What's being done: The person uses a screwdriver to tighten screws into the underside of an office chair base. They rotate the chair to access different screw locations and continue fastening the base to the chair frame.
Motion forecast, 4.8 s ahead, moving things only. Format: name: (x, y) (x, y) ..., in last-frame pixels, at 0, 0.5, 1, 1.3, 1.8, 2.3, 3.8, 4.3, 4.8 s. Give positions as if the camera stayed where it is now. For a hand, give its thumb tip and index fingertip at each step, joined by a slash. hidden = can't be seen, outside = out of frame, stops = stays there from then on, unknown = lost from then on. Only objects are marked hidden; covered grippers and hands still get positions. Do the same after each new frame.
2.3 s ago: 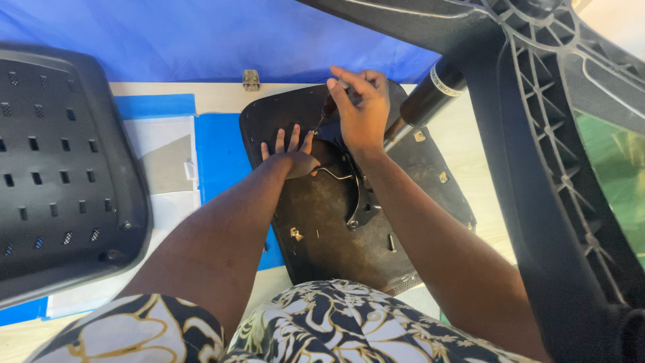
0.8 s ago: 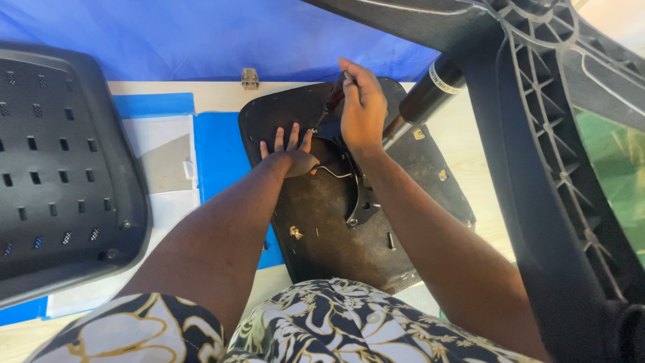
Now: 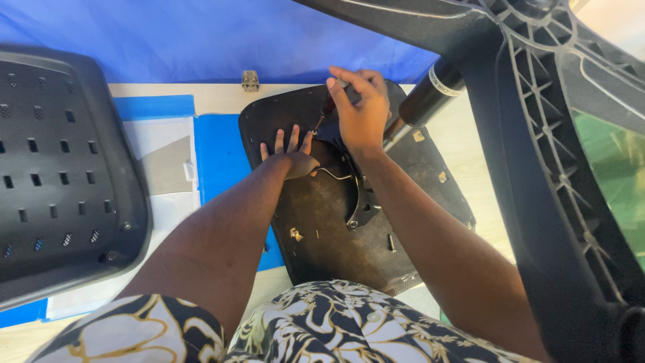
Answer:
right hand: (334, 86)/(335, 73) (331, 81)/(334, 67) (343, 79)/(338, 64) (337, 81)/(339, 64) (333, 85)/(335, 73) (330, 82)/(333, 70) (343, 76)/(336, 62) (347, 79)/(342, 63) (349, 79)/(346, 61)

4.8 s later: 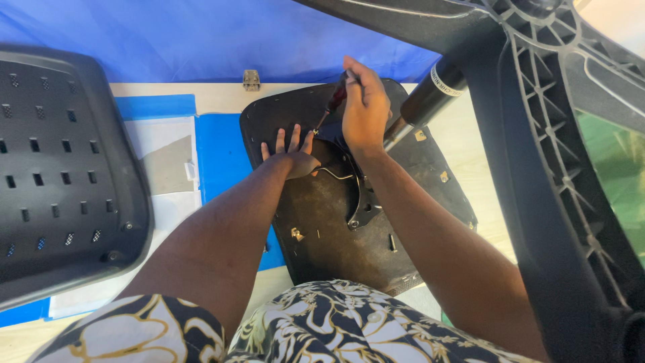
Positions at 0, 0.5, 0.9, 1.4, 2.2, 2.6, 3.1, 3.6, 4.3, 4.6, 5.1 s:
right hand: (351, 77)/(348, 59) (349, 75)/(348, 59) (339, 80)/(342, 64) (333, 83)/(335, 71) (348, 75)/(345, 58) (341, 80)/(344, 58) (338, 79)/(343, 60) (337, 80)/(339, 65) (346, 76)/(346, 59) (337, 80)/(340, 67) (345, 76)/(340, 62)

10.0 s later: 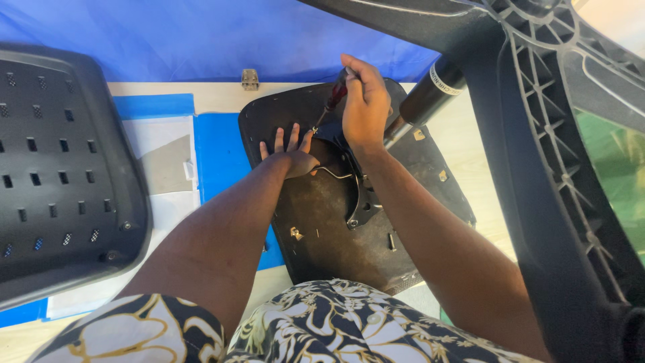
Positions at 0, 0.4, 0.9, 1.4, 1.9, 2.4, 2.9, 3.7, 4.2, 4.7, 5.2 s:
right hand: (350, 72)/(343, 55) (342, 75)/(343, 54) (338, 76)/(339, 60) (338, 74)/(343, 64) (334, 76)/(337, 65) (337, 75)/(337, 66) (338, 73)/(343, 60) (343, 70)/(345, 51) (340, 72)/(341, 52) (335, 74)/(338, 60) (336, 76)/(336, 68)

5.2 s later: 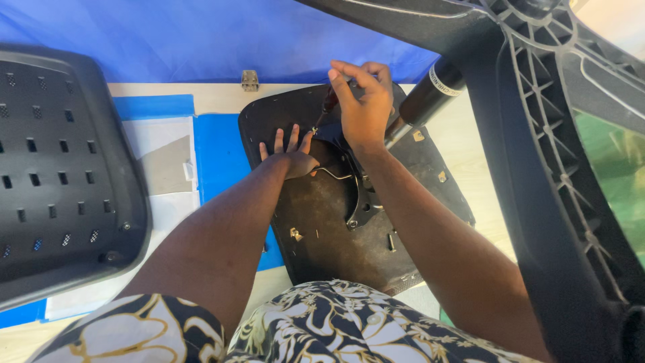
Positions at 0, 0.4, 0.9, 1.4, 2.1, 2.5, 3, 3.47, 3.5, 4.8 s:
right hand: (335, 79)/(335, 72) (345, 70)/(340, 54) (346, 71)/(340, 55) (350, 68)/(343, 54) (337, 73)/(340, 61) (348, 70)/(342, 54) (349, 70)/(342, 52) (350, 66)/(348, 49) (351, 66)/(346, 50) (337, 72)/(341, 58)

